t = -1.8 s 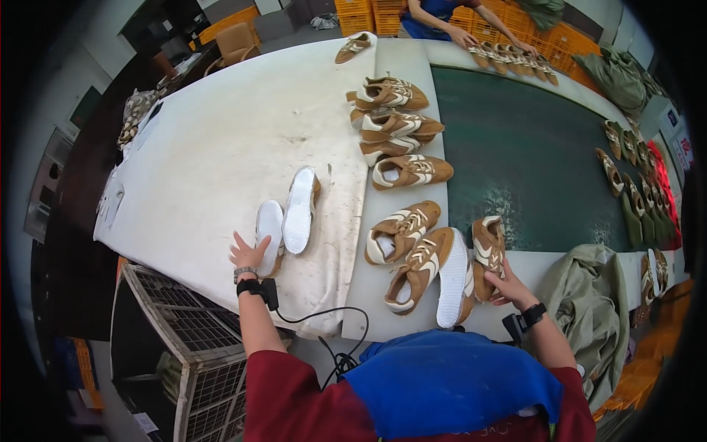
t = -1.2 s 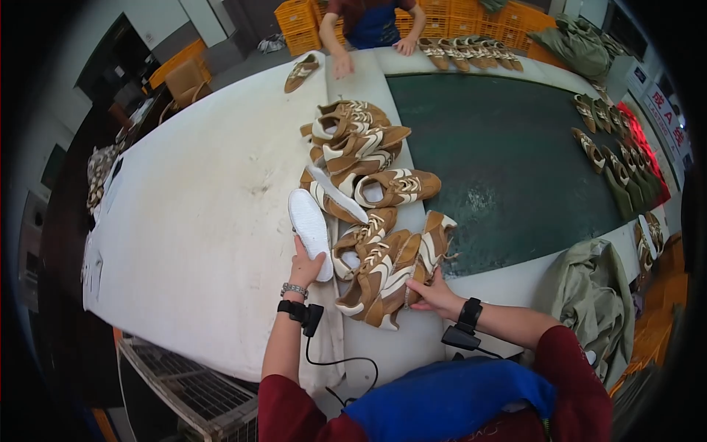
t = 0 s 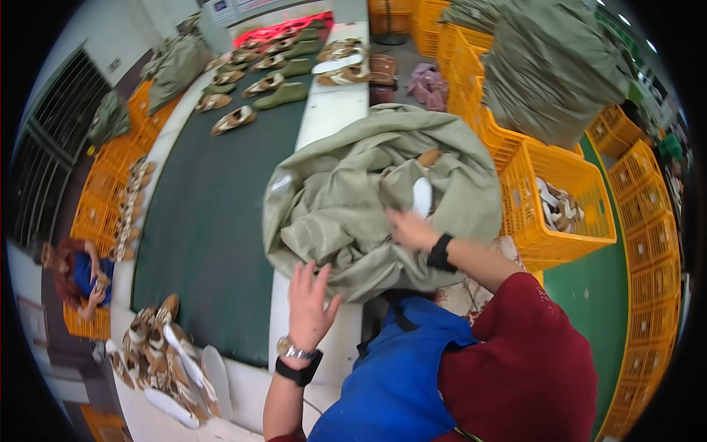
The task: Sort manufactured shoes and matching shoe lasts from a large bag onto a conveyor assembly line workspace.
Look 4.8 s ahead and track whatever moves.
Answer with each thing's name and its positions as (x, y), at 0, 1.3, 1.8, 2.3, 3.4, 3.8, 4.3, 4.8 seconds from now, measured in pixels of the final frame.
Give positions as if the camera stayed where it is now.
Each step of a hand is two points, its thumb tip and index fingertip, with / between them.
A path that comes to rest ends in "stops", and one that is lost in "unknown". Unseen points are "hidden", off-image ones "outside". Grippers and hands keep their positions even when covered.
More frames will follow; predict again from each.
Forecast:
tan sneaker with white sole: hidden (391, 182) (288, 246) (178, 376) (179, 387) (179, 387) (167, 383) (168, 384)
tan sneaker with white sole: (422, 197) (447, 185) (421, 114) (206, 395) (210, 396) (210, 396) (187, 374) (182, 378)
tan sneaker with white sole: hidden hidden (460, 145) (233, 313) (189, 354) (208, 335) (172, 338) (201, 366)
left hand: (339, 297)/(328, 267) (383, 196)/(376, 198) (213, 223)/(232, 221) (130, 377)/(138, 372) (288, 407)/(262, 409) (216, 391)/(222, 405) (180, 381)/(181, 382) (262, 406)/(253, 407)
right hand: (398, 233)/(392, 219) (443, 186)/(442, 178) (465, 134)/(462, 115) (196, 314)/(197, 306) (212, 367)/(206, 347) (189, 328)/(207, 308) (166, 341)/(174, 322) (210, 375)/(210, 364)

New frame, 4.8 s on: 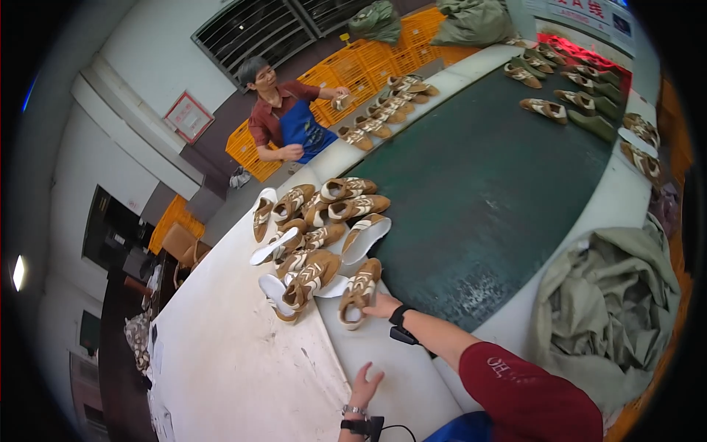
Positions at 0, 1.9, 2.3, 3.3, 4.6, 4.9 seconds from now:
large green woven bag: (605, 315) hidden (665, 223) (636, 283) stops

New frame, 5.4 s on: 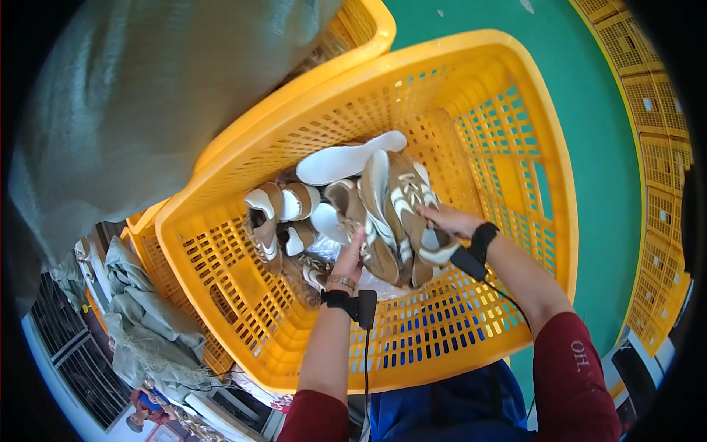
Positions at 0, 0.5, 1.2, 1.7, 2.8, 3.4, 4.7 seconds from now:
bunch of tan sneakers: (381, 219) (278, 234) (335, 253) (344, 251) (194, 428) (206, 397) (196, 423)
left hand: (358, 229)/(364, 229) (246, 264)/(262, 253) (284, 252)/(299, 252) (299, 258)/(314, 254) outside (207, 433)/(216, 425) outside
right hand: (421, 207)/(420, 206) (290, 237)/(294, 194) (360, 244)/(354, 234) (371, 236)/(365, 240) unknown

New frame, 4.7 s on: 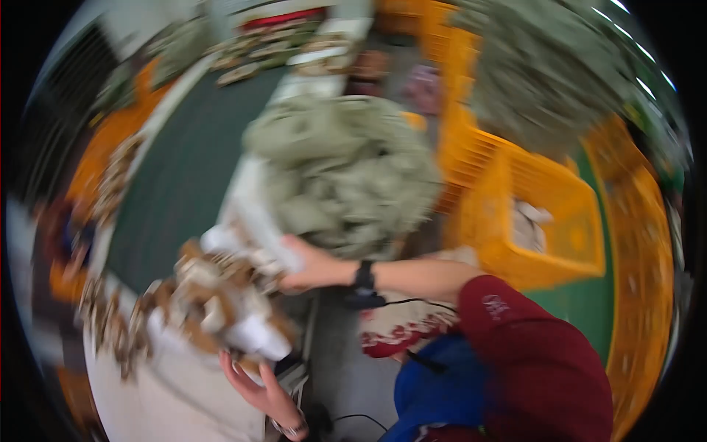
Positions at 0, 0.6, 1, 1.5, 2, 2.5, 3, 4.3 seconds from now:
bunch of tan sneakers: (221, 298) hidden hidden hidden (215, 313) stops
tan sneaker with white sole: (260, 337) (520, 246) (504, 252) (527, 251) (489, 356) outside outside (207, 376)
pair of tan sneakers: (539, 221) (539, 221) (532, 228) (525, 222) (556, 215) (422, 387) outside (245, 200)
left hand: (260, 364)/(222, 352) (524, 255)/(509, 244) (514, 260)/(506, 265) (542, 258)/(522, 254) (508, 362)/(488, 358) outside outside (224, 393)/(216, 400)
right hand: (291, 287)/(282, 245) (550, 245)/(552, 246) (534, 253)/(537, 249) (521, 223)/(520, 223) (565, 218)/(562, 210) (452, 391)/(428, 390) (320, 440)/outside (237, 218)/(240, 197)

